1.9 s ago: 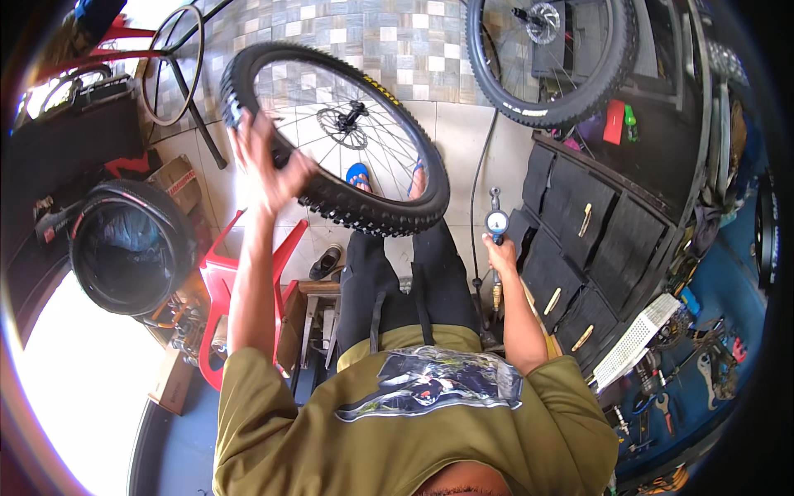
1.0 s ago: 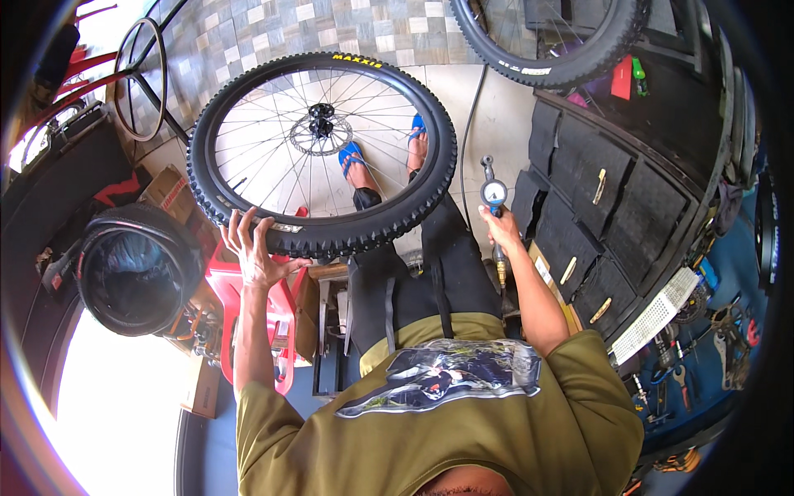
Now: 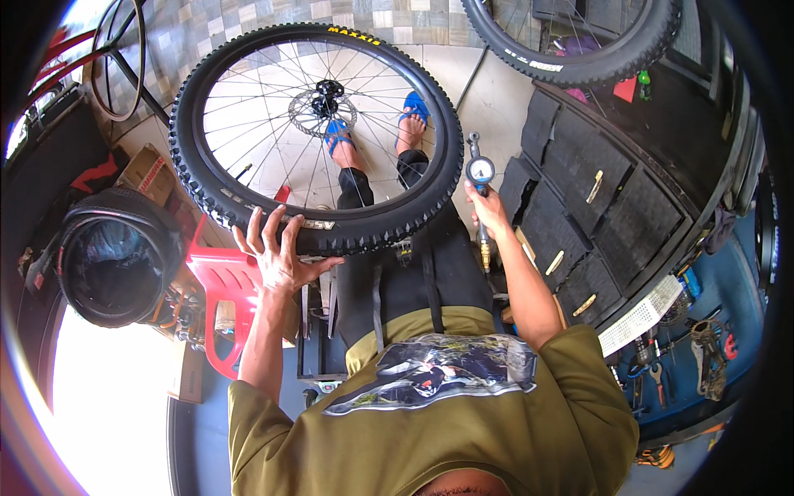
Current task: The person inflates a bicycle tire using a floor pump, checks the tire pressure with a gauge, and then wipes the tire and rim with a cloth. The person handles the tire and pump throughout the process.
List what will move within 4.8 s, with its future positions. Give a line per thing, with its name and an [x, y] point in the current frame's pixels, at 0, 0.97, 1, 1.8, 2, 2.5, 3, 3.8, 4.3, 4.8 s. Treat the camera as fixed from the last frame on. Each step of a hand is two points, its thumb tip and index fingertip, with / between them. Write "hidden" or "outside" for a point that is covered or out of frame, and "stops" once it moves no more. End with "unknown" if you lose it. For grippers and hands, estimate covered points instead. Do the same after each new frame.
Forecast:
bicycle wheel with black knobby Maxxis tire: [316, 135] [324, 130] [325, 129] [278, 111] [282, 126] [279, 143] [290, 131] [291, 146] [279, 154] [350, 196]
blue tire inflator with pressure gauge and air hose: [481, 182] [486, 183] [488, 183] [495, 184] [490, 192] [484, 174] [474, 173] [454, 170] [379, 131] [497, 192]
left hand: [339, 260]/[300, 218] [325, 252]/[269, 201] [320, 248]/[262, 198] [205, 116]/[165, 111] [178, 112]/[173, 120] [295, 229]/[281, 237] [283, 234]/[294, 226] [287, 232]/[292, 233] [281, 236]/[286, 233] [319, 278]/[321, 271]
right hand: [466, 182]/[469, 191] [471, 183]/[472, 190] [472, 182]/[473, 190] [482, 181]/[481, 194] [476, 189]/[475, 201] [469, 173]/[474, 186] [457, 177]/[468, 178] [436, 177]/[452, 173] [382, 151]/[380, 126] [467, 201]/[481, 185]

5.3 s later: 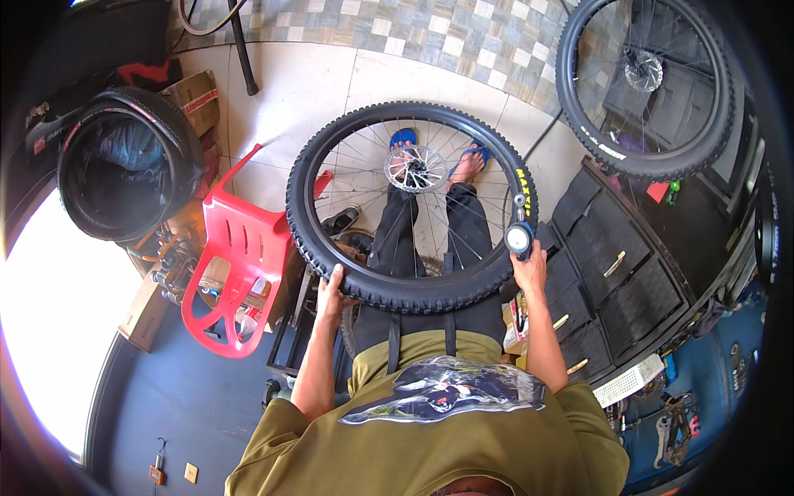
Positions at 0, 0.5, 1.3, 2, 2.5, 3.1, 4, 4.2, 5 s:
bicycle wheel with black knobby Maxxis tire: [412, 203] [412, 204] [414, 205] [413, 205] [413, 205] [409, 203] [429, 208] [424, 208] [421, 206]
blue tire inflator with pressure gauge and air hose: [521, 247] [520, 246] [519, 246] [520, 245] [519, 245] [530, 239] [442, 238] [438, 242] [441, 234]
left hand: [339, 265]/[338, 267] [336, 265]/[336, 260] [336, 266]/[336, 260] [337, 266]/[337, 260] [335, 266]/[337, 259] [313, 230]/[319, 230] [323, 265]/[366, 234] [323, 259]/[367, 225] [324, 247]/[372, 213]
right hand: [512, 252]/[529, 241] [512, 251]/[530, 240] [512, 250]/[530, 241] [512, 251]/[530, 240] [512, 249]/[530, 240] [522, 242]/[540, 234] [463, 251]/[463, 227] [461, 251]/[458, 229] [468, 240]/[461, 217]

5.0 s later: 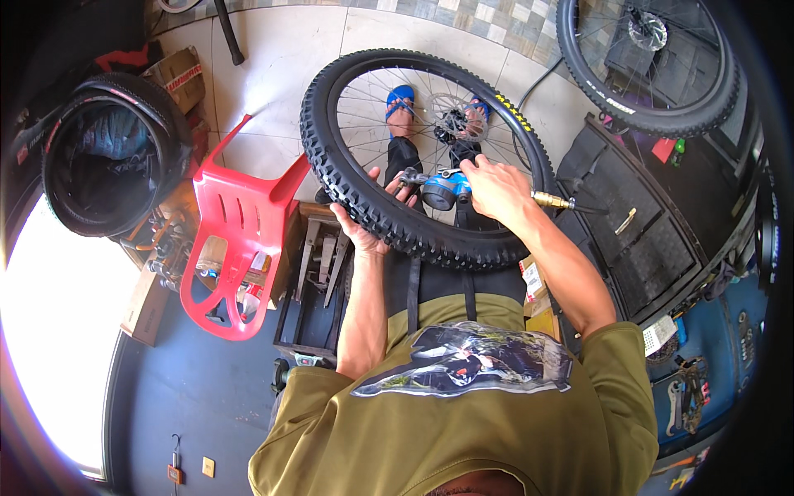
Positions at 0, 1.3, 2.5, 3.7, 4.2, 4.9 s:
right hand: [482, 193]/[473, 169] [470, 191]/[468, 174] [470, 185]/[468, 174] [469, 188]/[466, 174] [471, 200]/[466, 192] [471, 199]/[468, 195]

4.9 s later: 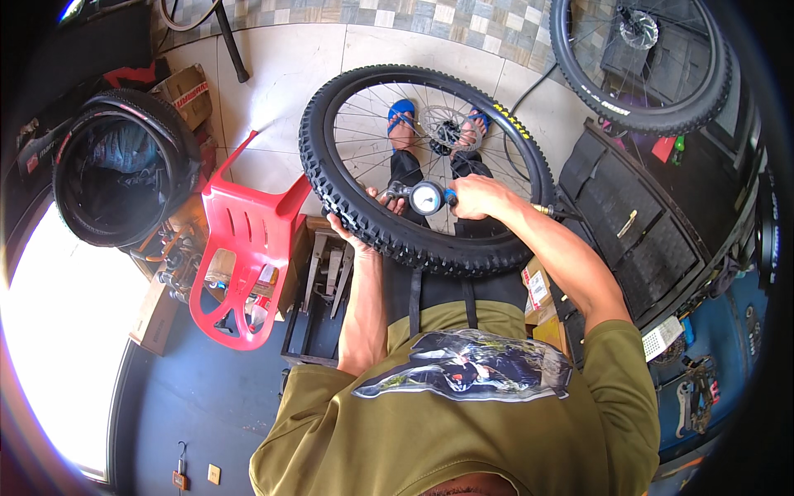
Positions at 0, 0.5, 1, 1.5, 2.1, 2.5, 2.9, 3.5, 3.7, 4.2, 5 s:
left hand: [324, 217]/[373, 190] [323, 217]/[373, 190] [325, 202]/[361, 187] [345, 185]/[340, 187] stops

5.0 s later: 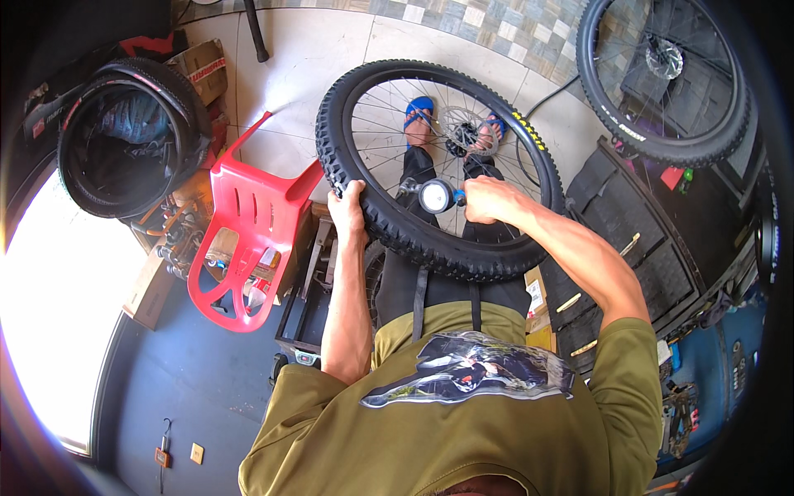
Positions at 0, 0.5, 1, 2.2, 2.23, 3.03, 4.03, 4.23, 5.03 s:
blue tire inflator with pressure gauge and air hose: [447, 196] [439, 200] [438, 201] [440, 205] [440, 205] [440, 200] [439, 200] [439, 199] [475, 176]
right hand: [480, 210]/[479, 207] [470, 223]/[475, 220] [474, 218]/[472, 215] [480, 220]/[475, 216] [479, 219]/[474, 215] [478, 215]/[473, 211] [475, 213]/[471, 211] [475, 213]/[471, 211] [504, 194]/[500, 183]

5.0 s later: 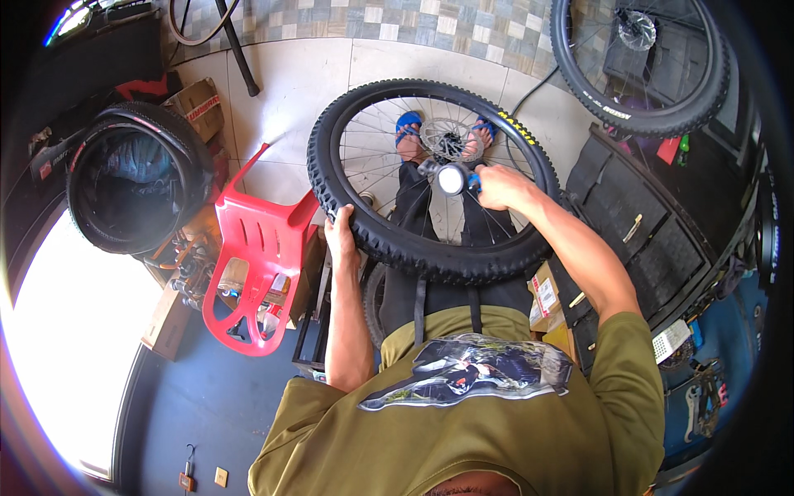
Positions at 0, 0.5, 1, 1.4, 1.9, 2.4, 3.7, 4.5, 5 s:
bicycle wheel with black knobby Maxxis tire: [434, 177] [450, 178] [454, 179] [467, 166] [369, 103] [376, 127] [379, 115] [438, 69] [470, 72]
blue tire inflator with pressure gauge and air hose: [463, 181] [563, 182] [589, 196] [629, 210] [604, 214] [589, 205] [575, 205] [660, 250] [668, 316]
left hand: [349, 206]/[343, 207] [384, 250]/[368, 230] [447, 286]/[447, 253] [480, 267]/[488, 221] [288, 99]/[246, 102] [285, 163]/[270, 165] [302, 148]/[276, 144] [377, 30]/[323, 11] [439, 15]/outside
right hand: [494, 195]/[489, 185] [561, 194]/[571, 183] [575, 200]/[584, 197] [611, 199]/[612, 202] [587, 208]/[589, 210] [571, 204]/[574, 206] [557, 207]/[561, 208] [656, 233]/[656, 234] [675, 291]/[671, 289]

